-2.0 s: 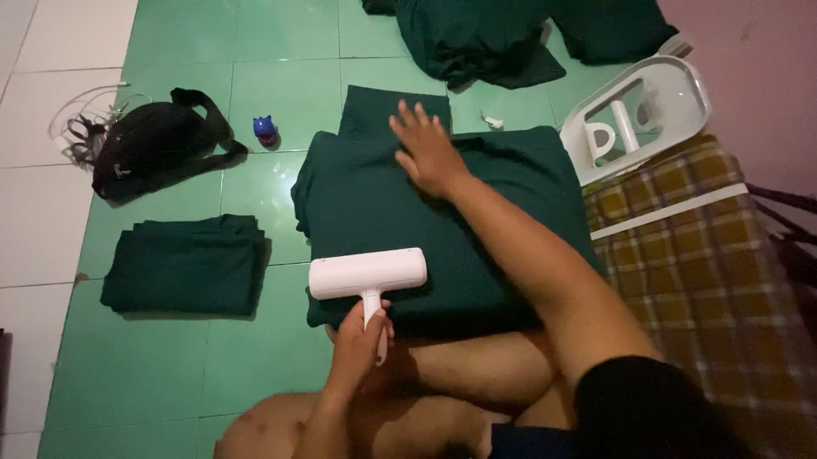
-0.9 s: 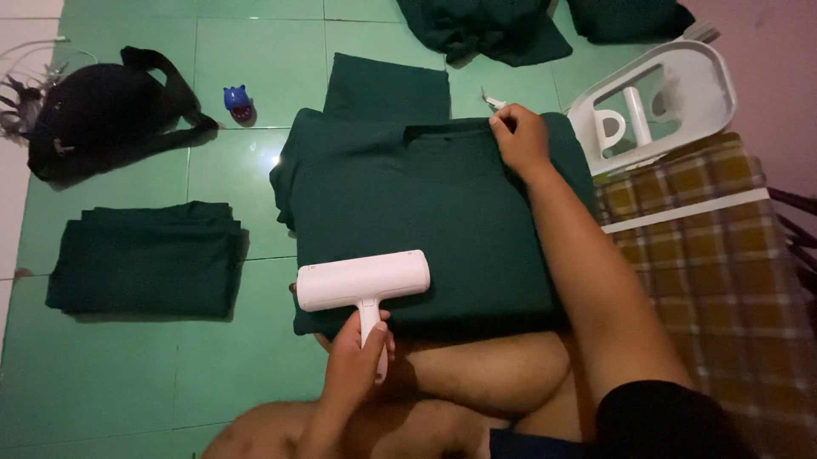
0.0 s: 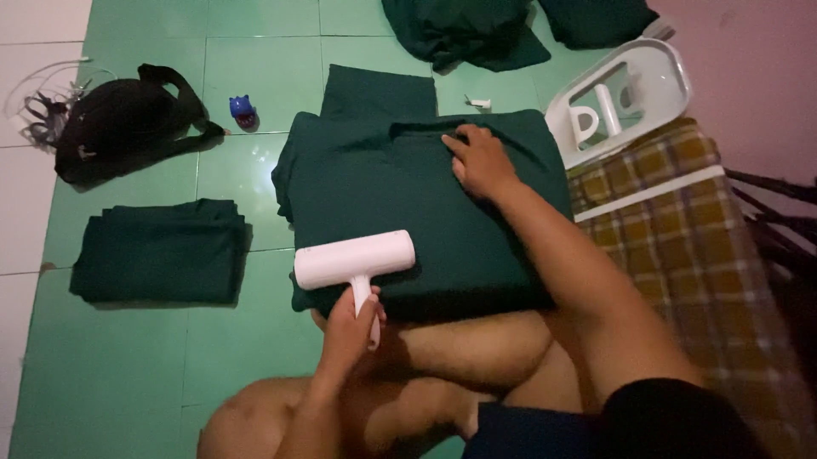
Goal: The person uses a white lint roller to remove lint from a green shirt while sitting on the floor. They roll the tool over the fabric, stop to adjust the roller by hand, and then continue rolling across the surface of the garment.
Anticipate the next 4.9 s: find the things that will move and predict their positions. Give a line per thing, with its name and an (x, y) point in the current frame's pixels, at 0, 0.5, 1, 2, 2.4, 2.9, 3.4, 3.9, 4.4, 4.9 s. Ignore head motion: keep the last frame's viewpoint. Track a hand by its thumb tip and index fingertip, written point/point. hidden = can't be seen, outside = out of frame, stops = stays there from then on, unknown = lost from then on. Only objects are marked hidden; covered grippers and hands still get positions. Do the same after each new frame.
white lint roller: (356, 264) (349, 270) (391, 277) (323, 167) (396, 175) (364, 162) (354, 198) (459, 214) (294, 196) (419, 235)
left hand: (372, 296)/(376, 292) (375, 298)/(375, 302) (372, 307)/(354, 294) (284, 147)/(274, 151) (369, 147)/(362, 148) (310, 139)/(314, 150) (310, 180)/(316, 183) (428, 188)/(424, 189) (236, 171)/(238, 178) (381, 218)/(375, 216)
right hand: (455, 158)/(443, 139) (461, 191)/(469, 162) (479, 209)/(492, 177) (486, 211)/(496, 184) (486, 212)/(495, 185) (486, 211)/(496, 185) (483, 215)/(492, 185) (489, 214)/(492, 185) stops

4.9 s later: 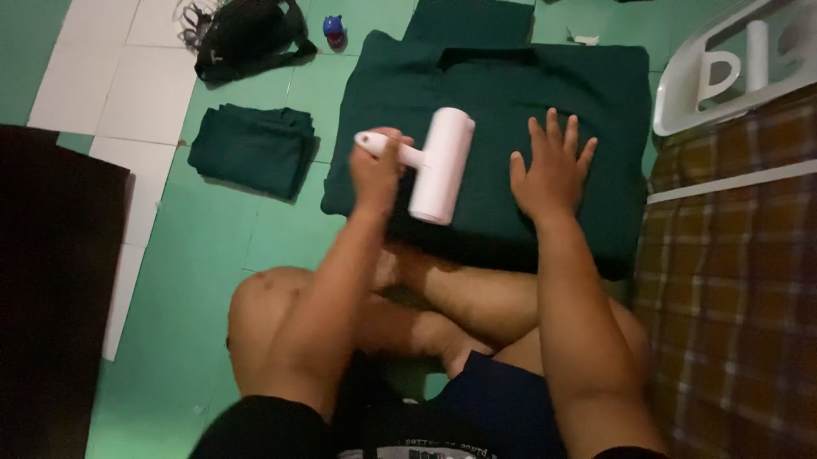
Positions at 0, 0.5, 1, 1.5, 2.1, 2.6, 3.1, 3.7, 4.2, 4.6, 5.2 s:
white lint roller: (435, 163) (361, 115) (437, 152) (371, 160) (456, 163) (375, 160) (396, 169) (462, 132) (357, 78) (425, 106) (430, 105)
left hand: (398, 136)/(395, 135) (300, 99)/(311, 101) (404, 144)/(410, 140) (343, 134)/(348, 141) (434, 140)/(438, 149) (342, 142)/(349, 155) (368, 145)/(372, 157) (431, 102)/(442, 116) (322, 51)/(323, 59) (400, 72)/(403, 86) (401, 69)/(409, 89)

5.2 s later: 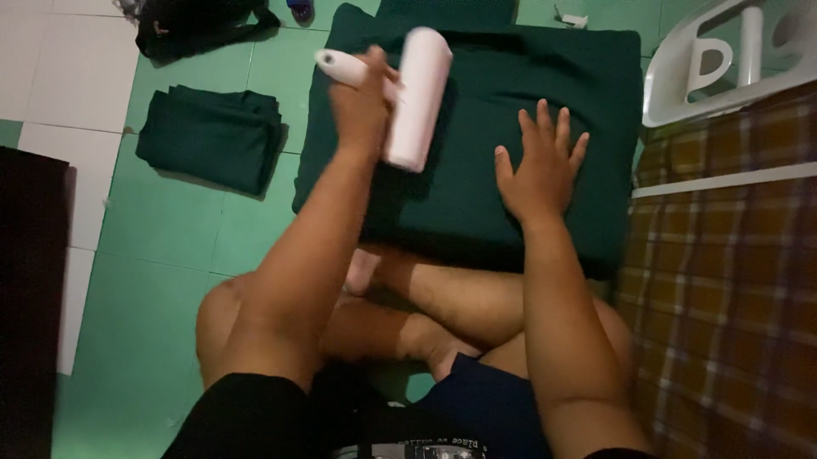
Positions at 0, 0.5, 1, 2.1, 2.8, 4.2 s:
white lint roller: (411, 98) (320, 46) (382, 104) (339, 107) (279, 96) (309, 112)
left hand: (377, 57)/(387, 79) (274, 12)/(286, 29) (350, 68)/(353, 78) (294, 81)/(310, 93) (228, 67)/(243, 81) (266, 92)/(284, 99)

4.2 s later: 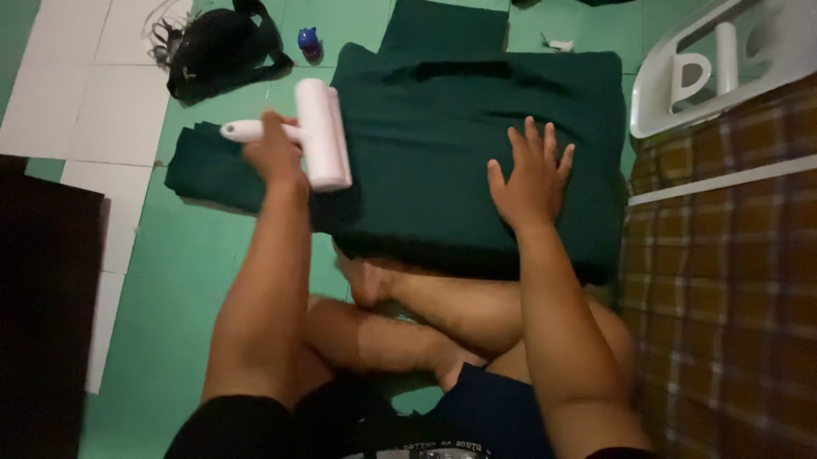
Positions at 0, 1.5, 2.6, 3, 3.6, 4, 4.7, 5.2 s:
white lint roller: (317, 135) (356, 143) (344, 96) (359, 126) (363, 138) (365, 128) (383, 126) (312, 100)
left hand: (278, 118)/(294, 124) (319, 123)/(332, 131) (300, 84)/(313, 88) (325, 103)/(332, 110) (324, 116)/(328, 125) (319, 123)/(332, 129) (320, 94)/(335, 101) (246, 89)/(265, 92)
right hand: (493, 164)/(512, 134) (494, 162)/(511, 136) (495, 160)/(511, 131) (496, 160)/(511, 135) (496, 163)/(511, 139) (497, 162)/(512, 140) (477, 171)/(474, 150) (479, 172)/(478, 147)

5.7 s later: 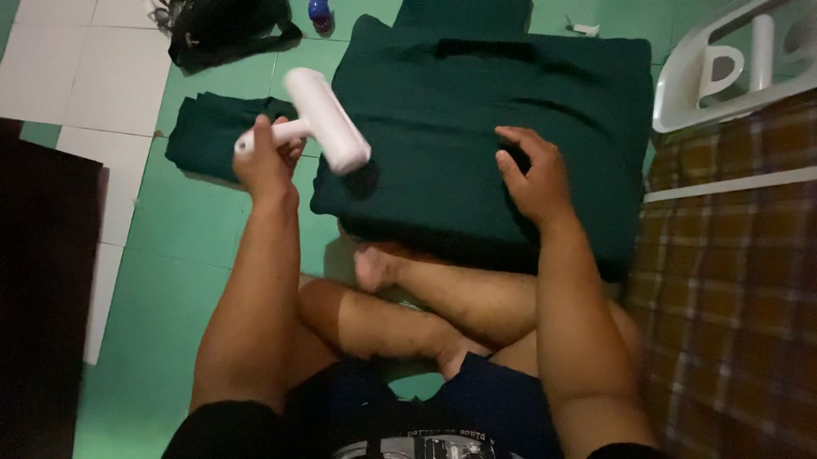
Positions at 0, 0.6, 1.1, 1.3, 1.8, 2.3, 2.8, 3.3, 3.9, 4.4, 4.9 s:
white lint roller: (322, 122) (464, 142) (429, 158) (433, 116) (430, 105) (493, 85) (502, 79) stops
left hand: (263, 121)/(265, 129) (405, 181)/(411, 182) (388, 83)/(402, 57) (390, 83)/(403, 56) (390, 82)/(402, 54) (390, 101)/(402, 85) (394, 118)/(395, 95) (395, 123)/(396, 112) (396, 101)/(398, 98) (387, 94)/(387, 94) (411, 122)/(417, 77)
right hand: (503, 151)/(499, 134) (459, 189)/(479, 151) (422, 194)/(429, 172) (423, 150)/(435, 125) (423, 140)/(429, 115) (496, 124)/(513, 102) (502, 113)/(519, 96) (500, 115)/(514, 96) stops

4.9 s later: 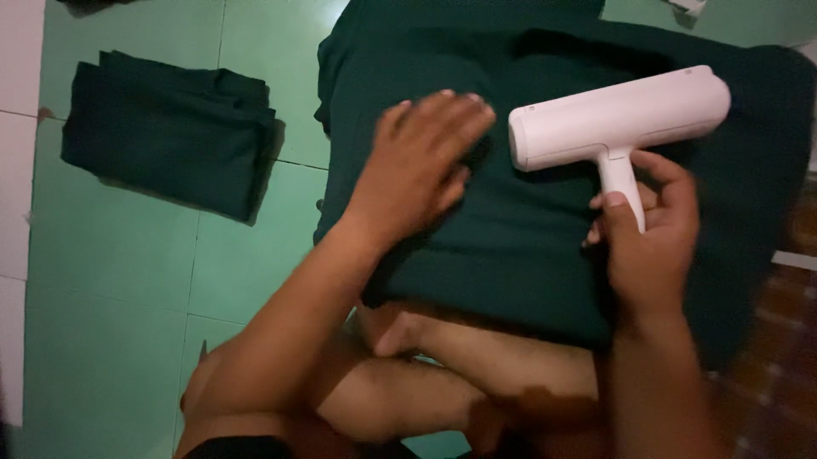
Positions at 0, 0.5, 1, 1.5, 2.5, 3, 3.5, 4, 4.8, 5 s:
white lint roller: (618, 128) (625, 139) (624, 140) (621, 148) (424, 251) (468, 302) (509, 280) (424, 271) (538, 392) (562, 359)
left hand: (463, 172)/(488, 113) (449, 163)/(456, 151) (436, 106)/(429, 105) (230, 161)/(203, 121) (388, 291)/(392, 256) (437, 366)/(428, 327) (444, 260)/(435, 246) (370, 244)/(378, 233) outside outside
right hand: (613, 191)/(635, 153) (620, 205)/(640, 166) (613, 207)/(636, 165) (617, 205)/(643, 168) (526, 282)/(525, 264) (629, 266)/(691, 213) (628, 267)/(692, 216) (628, 271)/(688, 220) (547, 410)/(508, 361) (530, 393)/(536, 363)

